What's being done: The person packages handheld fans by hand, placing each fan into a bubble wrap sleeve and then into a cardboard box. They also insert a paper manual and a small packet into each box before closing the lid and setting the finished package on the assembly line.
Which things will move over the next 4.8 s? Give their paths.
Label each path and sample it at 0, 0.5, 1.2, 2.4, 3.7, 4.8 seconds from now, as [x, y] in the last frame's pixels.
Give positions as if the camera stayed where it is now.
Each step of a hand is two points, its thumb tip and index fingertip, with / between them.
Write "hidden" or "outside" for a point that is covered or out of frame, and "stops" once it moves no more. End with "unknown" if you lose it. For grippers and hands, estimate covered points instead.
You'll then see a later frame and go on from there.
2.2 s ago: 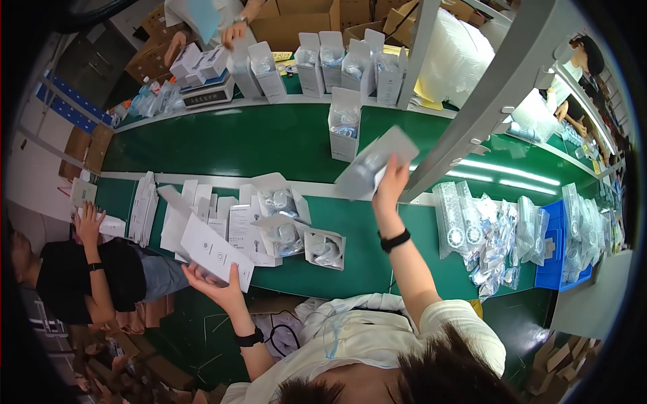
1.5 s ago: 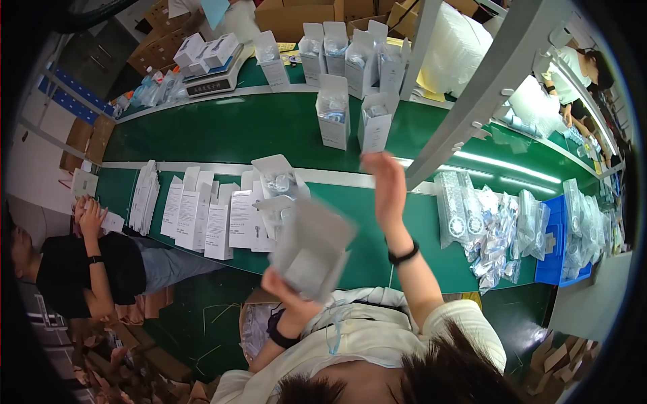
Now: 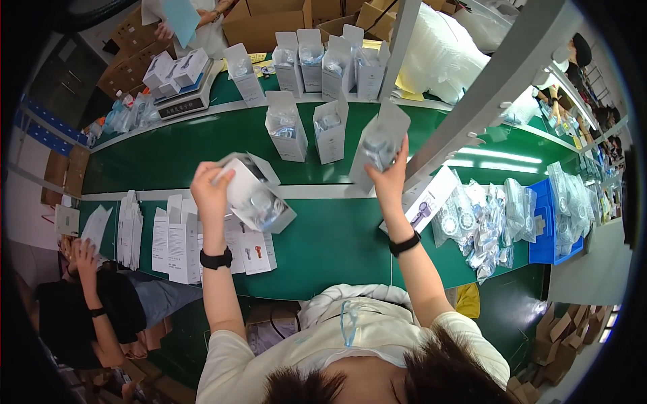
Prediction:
white fan box: [379, 146] [359, 116] [399, 160] stops
pair of white fan boxes: [255, 194] [218, 136] [236, 153] stops
white fan box: [257, 245] [257, 245] [262, 240] [398, 236] [400, 233] [414, 237]
bubble-wrapped fan: [447, 217] [447, 217] [447, 217] [435, 203] [391, 233] [391, 233]
small plastic accessory packet: hidden hidden hidden hidden [476, 207] [401, 240]
left hand: [232, 174]/[227, 172] [195, 125]/[188, 127] [266, 229]/[249, 202] [396, 268]/[378, 234] [384, 256]/[368, 236] [386, 230]/[381, 227]
right hand: [366, 167]/[402, 134] [357, 132]/[393, 108] [328, 246]/[326, 225] [433, 202]/[439, 191] [469, 206]/[474, 194] [407, 252]/[406, 243]

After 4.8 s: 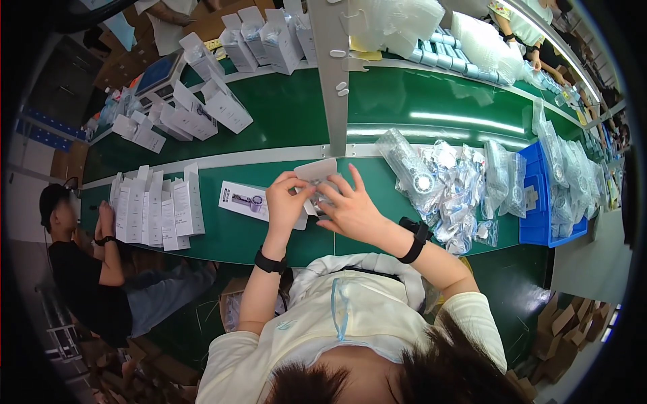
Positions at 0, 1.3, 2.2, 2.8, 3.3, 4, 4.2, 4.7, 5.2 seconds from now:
white fan box: [246, 200] [281, 212] [364, 172] [345, 176] [331, 198] [323, 187] [321, 189] [322, 191] [307, 199]
white fan box: [313, 190] [202, 117] stops
bubble-wrapped fan: [408, 170] [408, 170] [414, 157] [349, 185] [326, 200] hidden hidden hidden [326, 195]
small plastic accessory packet: hidden hidden hidden hidden [472, 158] [338, 221] [333, 212] [321, 197] [337, 207]
left hand: [311, 188]/[305, 185] [276, 243]/[274, 214] [364, 202]/[342, 174] [352, 210]/[323, 191] [321, 213]/[311, 203] [321, 194]/[312, 190] [323, 193]/[314, 191] [319, 192]/[315, 186] [307, 194]/[299, 184]
right hand: [329, 212]/[325, 201] [298, 141]/[315, 119] [414, 154]/[433, 120] [350, 193]/[348, 175] [464, 172]/[467, 167] [350, 222]/[346, 214] [352, 235]/[344, 218] [348, 218]/[336, 204] [348, 233]/[339, 213]

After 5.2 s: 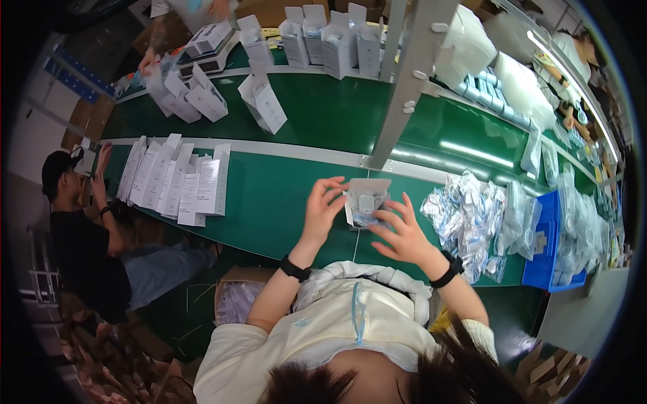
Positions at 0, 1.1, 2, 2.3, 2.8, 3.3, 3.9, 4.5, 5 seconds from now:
white fan box: [366, 202] [256, 93] stops
white fan box: [212, 182] [282, 216] [412, 187] [398, 196] [400, 214] [381, 205] [387, 206] stops
bubble-wrapped fan: [512, 215] [512, 215] [522, 196] [434, 180] [411, 208] [373, 209] stops
small plastic accessory packet: hidden hidden hidden hidden hidden hidden [462, 180] [383, 220] [385, 215]
left hand: [347, 198]/[341, 187] [286, 202]/[271, 181] [403, 215]/[393, 186] [402, 216]/[386, 193] [398, 237]/[376, 213] [379, 232]/[359, 203] [369, 216]/[369, 204] [369, 215]/[370, 203] [376, 234]/[368, 197]
right hand: [377, 244]/[373, 222] [332, 205]/[329, 194] [536, 189]/[559, 183] [424, 179]/[466, 171] [407, 222]/[429, 206] [395, 227]/[398, 217] [463, 180]/[469, 172] [387, 236]/[391, 225] [387, 234]/[387, 217]

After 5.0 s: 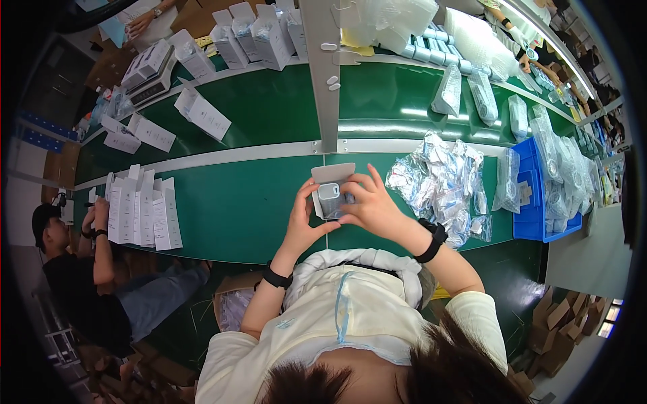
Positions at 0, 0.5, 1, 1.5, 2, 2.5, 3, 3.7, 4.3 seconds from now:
white fan box: [332, 192] [267, 170] [272, 80] [266, 77] stops
white fan box: [167, 214] [167, 214] [183, 211] [315, 195] [342, 173] [357, 165] [332, 176] [326, 196] [332, 191]
bubble-wrapped fan: [447, 91] [447, 91] [447, 91] [447, 91] [420, 95] [434, 111] [351, 182] [324, 197] [331, 195]
small plastic accessory packet: hidden hidden hidden hidden hidden hidden hidden [434, 151] [338, 199]
left hand: [337, 221]/[320, 187] [240, 205]/[203, 178] [192, 228]/[183, 200] [323, 221]/[294, 173] [338, 214]/[322, 170] [360, 197]/[340, 163] [351, 207]/[316, 188] [320, 204]/[314, 199] [325, 197]/[318, 197]
right hand: [350, 219]/[346, 202] [288, 212]/[294, 165] [273, 109]/[302, 81] [328, 192]/[333, 158] [417, 92]/[434, 82] [444, 117]/[467, 101] [361, 192]/[364, 165] [433, 151]/[447, 126] [346, 220]/[342, 194]

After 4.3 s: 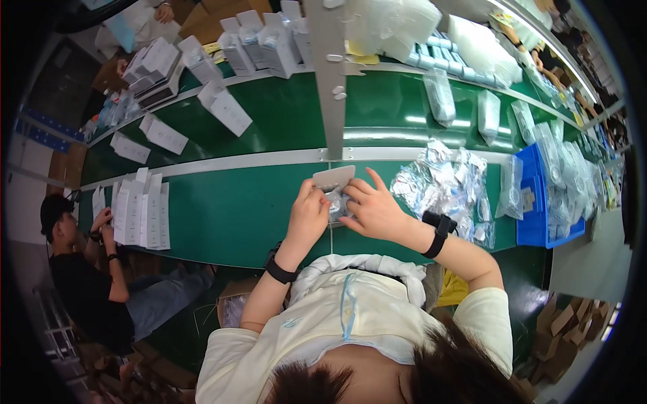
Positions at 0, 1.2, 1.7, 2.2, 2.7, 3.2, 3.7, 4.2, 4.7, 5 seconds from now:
white fan box: [336, 197] [243, 85] stops
bunch of empty white boxes: [142, 212] [165, 215] [186, 209] [208, 205] stops
white fan box: hidden [138, 214] [153, 205] [185, 197] [293, 200] [345, 164] [364, 154] [345, 181] [340, 197] [344, 190]
bubble-wrapped fan: [440, 98] [440, 98] [440, 98] [440, 98] [440, 98] [393, 97] [428, 118] [353, 173] [327, 211] [329, 204]
small plastic accessory packet: hidden hidden hidden hidden hidden hidden hidden [432, 145] [416, 142] [417, 146]
left hand: [329, 203]/[322, 203] [142, 220]/[145, 218] [175, 222]/[177, 218] [190, 207]/[174, 183] [290, 253]/[267, 203] [328, 218]/[303, 177] [357, 201]/[339, 173] [346, 213]/[318, 199] [337, 228]/[305, 206] [339, 217]/[328, 199]
right hand: [349, 225]/[346, 200] [297, 98]/[326, 84] [180, 202]/[191, 183] [222, 199]/[226, 189] [291, 222]/[288, 182] [388, 85]/[404, 72] [440, 116]/[458, 98] [363, 183]/[381, 152] [413, 145]/[421, 130] [419, 156]/[420, 139]

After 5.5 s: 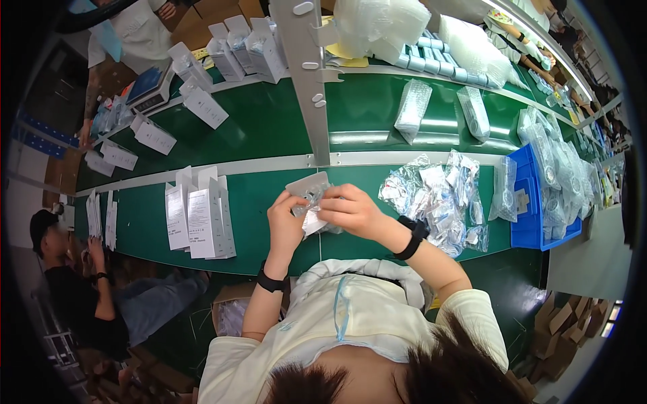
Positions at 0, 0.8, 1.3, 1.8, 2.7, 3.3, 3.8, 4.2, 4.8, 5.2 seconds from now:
white fan box: [311, 202] [311, 202] [311, 204] [235, 121] [221, 114] stops
white fan box: [205, 221] [205, 221] [205, 221] [205, 221] [243, 194] [315, 203] [323, 195] [309, 199] [302, 195] [303, 196]
bubble-wrapped fan: [411, 110] [411, 110] [411, 110] [381, 108] [324, 203] [371, 202] [327, 166] [309, 201] stops
bubble-wrapped fan: [473, 113] [473, 113] [473, 113] [473, 113] [473, 113] [473, 113] [473, 113] [426, 102] [347, 208] [347, 208]
left hand: [308, 212]/[304, 205] [310, 214]/[305, 208] [312, 214]/[306, 207] [230, 129]/[222, 129] [246, 197]/[230, 191] [324, 229]/[304, 184] [343, 214]/[321, 190] [323, 220]/[291, 202] [315, 219]/[283, 197] [313, 216]/[289, 193]
right hand: [325, 223]/[322, 215] [332, 225]/[324, 211] [338, 233]/[329, 216] [375, 103]/[394, 93] [335, 194]/[323, 168] [375, 192]/[364, 169] [342, 184]/[355, 161] [416, 123]/[428, 108] [379, 199]/[389, 180] [462, 178]/[464, 178]

